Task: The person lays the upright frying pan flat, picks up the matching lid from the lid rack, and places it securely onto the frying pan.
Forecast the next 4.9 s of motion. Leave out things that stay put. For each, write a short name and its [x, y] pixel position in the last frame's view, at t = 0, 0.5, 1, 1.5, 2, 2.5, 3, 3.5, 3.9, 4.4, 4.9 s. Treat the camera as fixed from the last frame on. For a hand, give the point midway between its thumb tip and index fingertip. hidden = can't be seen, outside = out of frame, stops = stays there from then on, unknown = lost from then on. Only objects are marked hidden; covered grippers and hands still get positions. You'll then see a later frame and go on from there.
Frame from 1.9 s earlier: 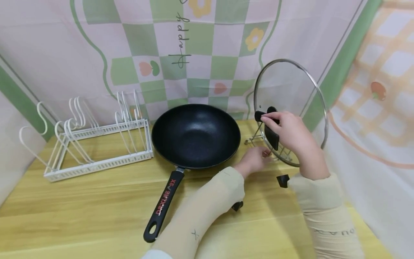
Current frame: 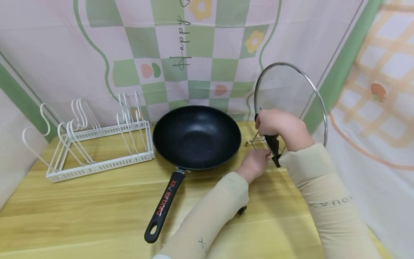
glass pan lid with black handle: [290, 115] [287, 113] [287, 112] [290, 110] [290, 109] [290, 110] [291, 105] [295, 96] [301, 91] [308, 89] [311, 87]
left hand: [278, 160] [277, 159] [278, 158] [281, 153] [280, 154] [276, 156] [274, 157] [271, 164] [270, 165] [272, 161] [272, 145]
right hand: [275, 131] [269, 130] [272, 127] [278, 123] [276, 123] [276, 122] [279, 118] [283, 112] [288, 109] [289, 107] [292, 106]

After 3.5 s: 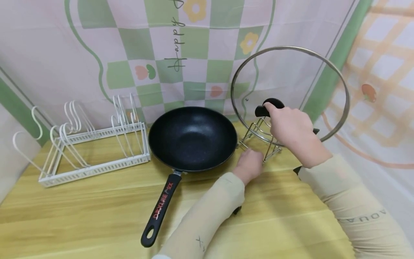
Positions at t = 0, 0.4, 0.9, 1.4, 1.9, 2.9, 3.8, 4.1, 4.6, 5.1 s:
glass pan lid with black handle: [290, 97] [296, 92] [302, 90] [305, 89] [305, 86] [310, 74] [299, 71] [290, 73] [277, 78] [268, 80]
left hand: [267, 164] [266, 166] [268, 162] [268, 145] [260, 131] [243, 113] [229, 104] [223, 102] [218, 99] [214, 100]
right hand: [278, 113] [282, 110] [284, 108] [286, 107] [287, 105] [291, 95] [283, 92] [278, 95] [269, 97] [262, 97]

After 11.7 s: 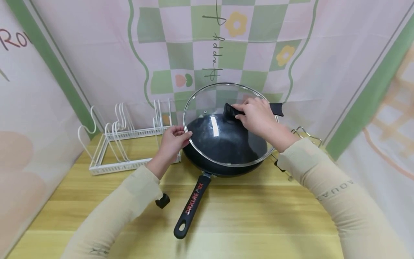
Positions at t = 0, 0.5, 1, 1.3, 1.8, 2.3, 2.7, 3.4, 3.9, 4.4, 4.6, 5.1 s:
glass pan lid with black handle: [231, 124] [230, 128] [228, 132] [227, 131] [226, 132] [226, 135] [226, 136] [226, 138] [225, 139] stops
left hand: [198, 132] [196, 134] [196, 136] [195, 136] [195, 138] [195, 140] [195, 141] stops
right hand: [243, 111] [240, 113] [239, 116] [238, 115] [236, 116] [236, 119] [236, 120] [235, 122] stops

